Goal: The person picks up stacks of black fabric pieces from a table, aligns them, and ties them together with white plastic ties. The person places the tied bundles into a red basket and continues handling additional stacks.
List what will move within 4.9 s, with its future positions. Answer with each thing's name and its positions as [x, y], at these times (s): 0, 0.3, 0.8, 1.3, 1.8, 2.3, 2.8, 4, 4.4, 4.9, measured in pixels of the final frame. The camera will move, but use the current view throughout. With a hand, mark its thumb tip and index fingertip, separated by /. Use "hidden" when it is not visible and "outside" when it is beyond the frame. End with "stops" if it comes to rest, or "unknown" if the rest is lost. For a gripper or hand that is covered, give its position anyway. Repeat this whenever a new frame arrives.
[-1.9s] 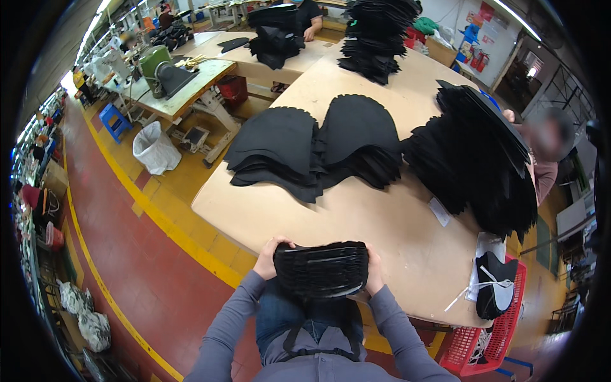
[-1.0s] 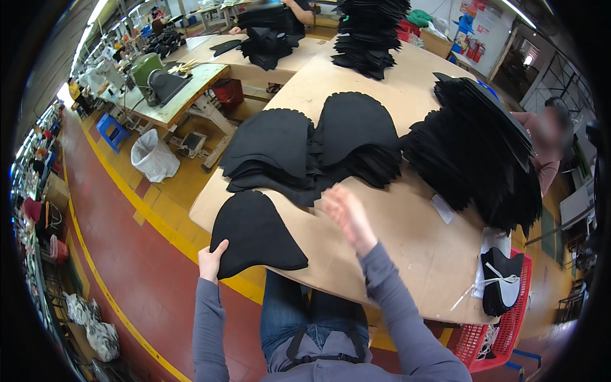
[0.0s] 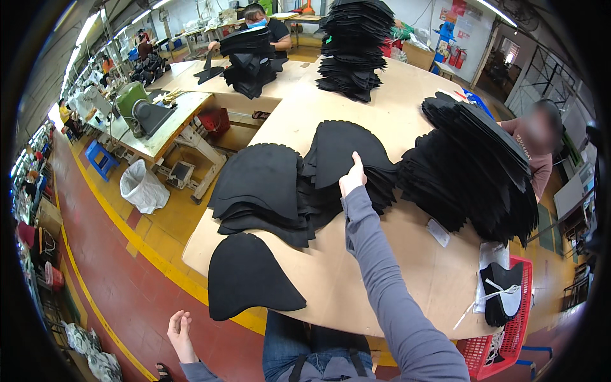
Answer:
stack of black fabric pieces: [347, 151] [352, 178] [394, 277] [405, 311] [391, 295] [399, 302] [402, 285] [430, 321] [411, 310] [384, 287]
small stack of black fabric pieces: hidden hidden hidden hidden hidden hidden hidden [370, 285] [366, 263] [350, 248]
left hand: [183, 316]/[183, 312] [232, 312]/[235, 305] [368, 325]/[348, 278] [358, 323]/[325, 272] [353, 311]/[332, 277] [360, 305]/[363, 272] [373, 295]/[367, 259] [400, 351]/[403, 327] [351, 285]/[334, 263] [345, 278]/[337, 258]
right hand: [355, 153]/[354, 160] [364, 187]/[358, 185] [404, 312]/[395, 287] [435, 280]/[425, 256] [429, 297]/[432, 278] [405, 322]/[433, 277] [402, 294]/[420, 264] [440, 314]/[440, 290] [431, 312]/[434, 295] [409, 280]/[409, 266]

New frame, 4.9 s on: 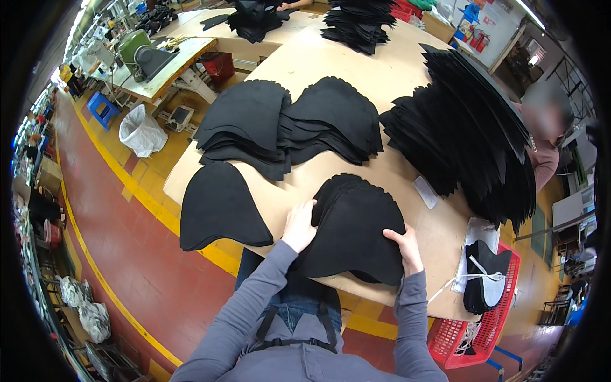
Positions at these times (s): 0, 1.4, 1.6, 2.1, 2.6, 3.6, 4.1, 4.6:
stack of black fabric pieces: [353, 234] [384, 259] [383, 255] [366, 246] [316, 273] [336, 250] [323, 258] [317, 238]
small stack of black fabric pieces: [329, 193] [360, 166] [341, 108] [337, 113] stops
left hand: [320, 223]/[314, 200] [359, 145]/[349, 131] [322, 81]/[306, 63] [349, 305]/[357, 294] [284, 243]/[289, 212] [337, 276]/[309, 204] [329, 286]/[300, 205] [281, 259]/[280, 224]
right hand: [386, 235]/[389, 222] [417, 264]/[420, 255] [414, 262]/[417, 253] [387, 267]/[413, 234] [393, 256]/[444, 220] [367, 267]/[401, 226] [288, 296]/[340, 220] [368, 278]/[409, 254]

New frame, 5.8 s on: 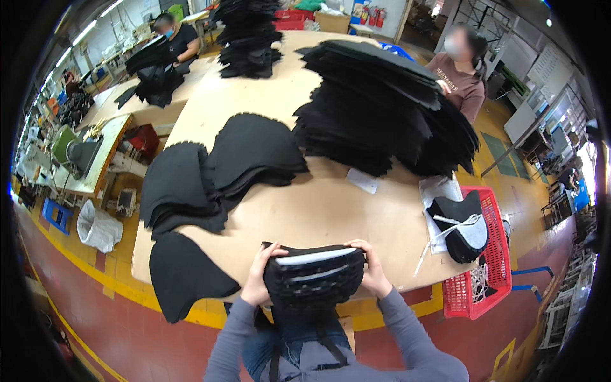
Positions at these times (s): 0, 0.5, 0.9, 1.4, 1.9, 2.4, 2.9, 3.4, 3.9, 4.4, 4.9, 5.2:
stack of black fabric pieces: [313, 275] [313, 254] [309, 255] [316, 269] [302, 260] [264, 258] [280, 256] [281, 257] [283, 257] [286, 256] stops
left hand: [290, 283]/[276, 243] [293, 275]/[279, 242] [284, 274]/[277, 251] [285, 273]/[280, 258] [214, 280]/[247, 262] [280, 290]/[267, 269] [297, 289]/[280, 258] [298, 290]/[280, 259] [296, 291]/[274, 256] [299, 292]/[280, 259] [298, 292]/[281, 258] [297, 292]/[276, 254]
right hand: [343, 270]/[351, 245] [331, 273]/[343, 241] [330, 267]/[339, 242] [345, 274]/[350, 254] [338, 278]/[325, 269] [298, 280]/[295, 273] [301, 273]/[300, 249] [305, 275]/[313, 245] [315, 275]/[311, 268] [304, 277]/[311, 269] [299, 277]/[309, 268] [308, 270]/[315, 263]

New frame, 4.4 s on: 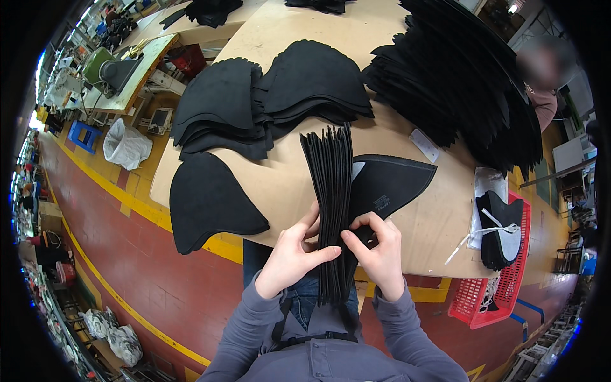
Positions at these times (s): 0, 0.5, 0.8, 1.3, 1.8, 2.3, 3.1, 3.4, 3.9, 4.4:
stack of black fabric pieces: [334, 205] [335, 206] [339, 206] [351, 203] [348, 206] [349, 205] [350, 206] [355, 201] [356, 201] [371, 201]
left hand: [339, 250]/[325, 206] [338, 251]/[327, 206] [337, 251]/[321, 199] [340, 248]/[325, 197] [339, 247]/[325, 195] [336, 249]/[322, 199] [335, 250]/[324, 198] [335, 253]/[326, 197] [333, 252]/[325, 198] [316, 242]/[318, 212]
right hand: [348, 234]/[358, 227] [343, 233]/[356, 226] [356, 228]/[364, 221] [352, 230]/[357, 226] [351, 228]/[360, 223] [362, 230]/[365, 215] [343, 231]/[351, 221] [352, 229]/[356, 221] [350, 232]/[359, 219] [355, 235]/[367, 221]

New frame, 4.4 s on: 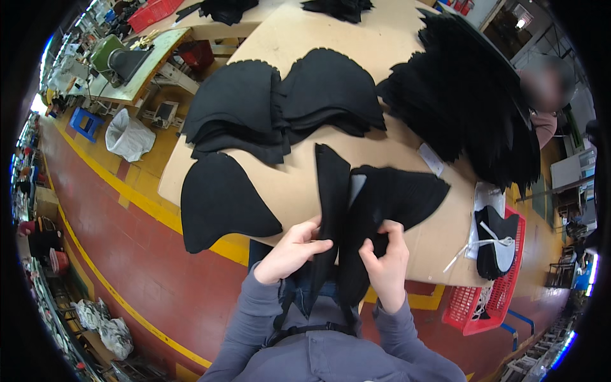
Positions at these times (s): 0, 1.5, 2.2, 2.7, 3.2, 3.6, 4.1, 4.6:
stack of black fabric pieces: [222, 201] [222, 201] [222, 201] [241, 214] [318, 254] [367, 279] [348, 275] [336, 223]
stack of black fabric pieces: [382, 210] [371, 220] [232, 200] [239, 206] [322, 256] [372, 281] [350, 276] [340, 221]
thin bunch of black fabric pieces: [329, 205] [341, 90] stops
left hand: [329, 247]/[330, 218] [343, 246]/[329, 202] [199, 215]/[194, 202] [209, 231]/[213, 219] [247, 266]/[233, 223] [272, 272]/[279, 284] [291, 255]/[288, 233] [285, 237]/[287, 213]
right hand: [366, 241]/[378, 228] [388, 243]/[403, 221] [289, 190]/[298, 183] [264, 218]/[269, 217] [354, 249]/[378, 182] [413, 247]/[449, 207] [383, 253]/[393, 226] [372, 243]/[378, 221]

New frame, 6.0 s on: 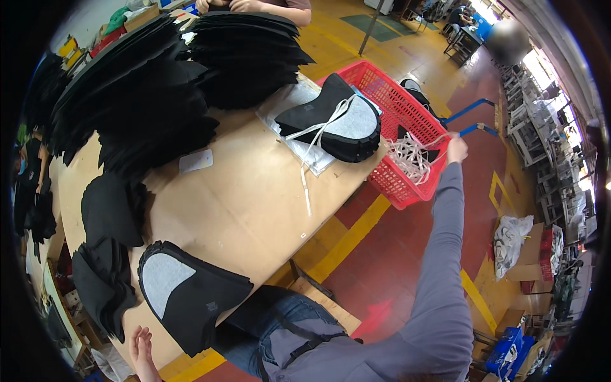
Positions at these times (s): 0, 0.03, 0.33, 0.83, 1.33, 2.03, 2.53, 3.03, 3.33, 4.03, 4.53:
stack of black fabric pieces: [189, 294] [189, 294] [189, 294] [189, 294] [189, 294] [245, 328] [204, 320] [190, 311] stops
stack of black fabric pieces: [189, 294] [189, 294] [189, 294] [189, 294] [189, 294] [245, 328] [204, 320] [190, 311] stops
white plastic tie: [445, 138] [460, 131] [507, 95] [235, 365] [210, 283] [271, 334] [246, 321] [234, 233] [230, 221] [169, 305] [172, 313]
left hand: [138, 330]/[138, 318] [136, 334]/[136, 322] [131, 338]/[129, 324] [221, 381]/[231, 367] [175, 318]/[180, 318] [242, 349]/[246, 341] [206, 333]/[201, 321] [204, 319]/[202, 314] [171, 336]/[166, 325] [153, 313]/[163, 309] [184, 314]/[192, 307]
right hand: [465, 135]/[461, 137] [469, 126]/[464, 129] [532, 62]/[526, 56] [258, 369]/[258, 359] [250, 224]/[255, 225] [283, 305]/[280, 308] [243, 274]/[237, 276] [245, 239]/[237, 246] [251, 171]/[268, 169] [191, 334]/[190, 326] [142, 291]/[155, 303]

